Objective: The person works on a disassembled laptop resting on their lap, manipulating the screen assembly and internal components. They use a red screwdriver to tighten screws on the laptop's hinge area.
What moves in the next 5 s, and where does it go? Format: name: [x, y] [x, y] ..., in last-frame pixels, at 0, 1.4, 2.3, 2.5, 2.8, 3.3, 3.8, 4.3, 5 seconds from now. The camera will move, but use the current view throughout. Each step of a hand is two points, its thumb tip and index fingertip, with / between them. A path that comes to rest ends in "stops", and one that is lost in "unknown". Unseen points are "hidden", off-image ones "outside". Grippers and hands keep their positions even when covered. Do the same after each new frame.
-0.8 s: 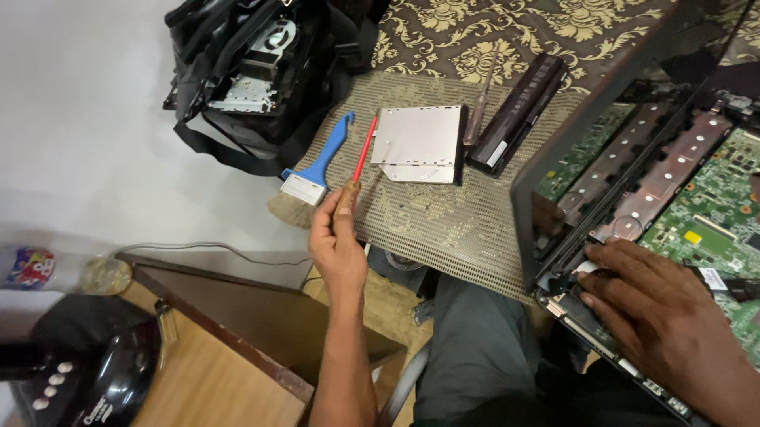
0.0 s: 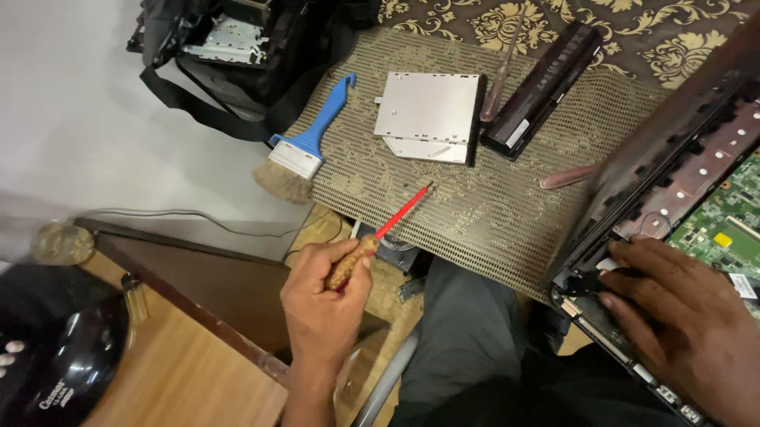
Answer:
red screwdriver with amber handle: [376, 236] [386, 237] [413, 319] [467, 326] [518, 328] [520, 324] [538, 327] [549, 327] [562, 344]
tiny metal screw: hidden [441, 185] [514, 288] [582, 310] [640, 316] [646, 308] hidden hidden hidden
left hand: [361, 267]/[355, 247] [370, 267]/[367, 250] [380, 340]/[381, 315] [441, 340]/[437, 319] [489, 344]/[487, 323] [488, 344]/[489, 320] [507, 355]/[506, 329] [521, 359]/[516, 331] [542, 390]/[534, 350]
right hand: [606, 309]/[606, 286] [609, 307]/[610, 283] [663, 319]/[639, 297] [672, 321]/[619, 315] [677, 310]/[632, 328] [660, 317]/[636, 325] [659, 302]/[628, 302] [671, 293]/[637, 287] [681, 290]/[648, 283]

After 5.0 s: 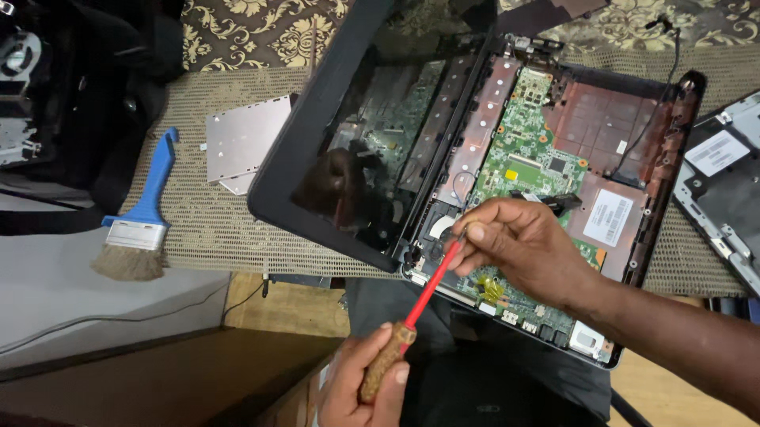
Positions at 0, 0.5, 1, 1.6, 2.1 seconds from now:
red screwdriver with amber handle: [411, 320] [403, 310] [351, 319] [368, 329] [359, 333]
tiny metal screw: hidden [470, 212] [450, 231] [422, 258] [413, 263]
left hand: [403, 370]/[390, 336] [397, 362]/[379, 330] [341, 381]/[316, 355] [362, 368]/[353, 348] [358, 378]/[351, 345]
right hand: [472, 239]/[453, 242] [473, 244]/[452, 236] [459, 269]/[436, 249] [444, 279]/[435, 261] [432, 278]/[436, 260]

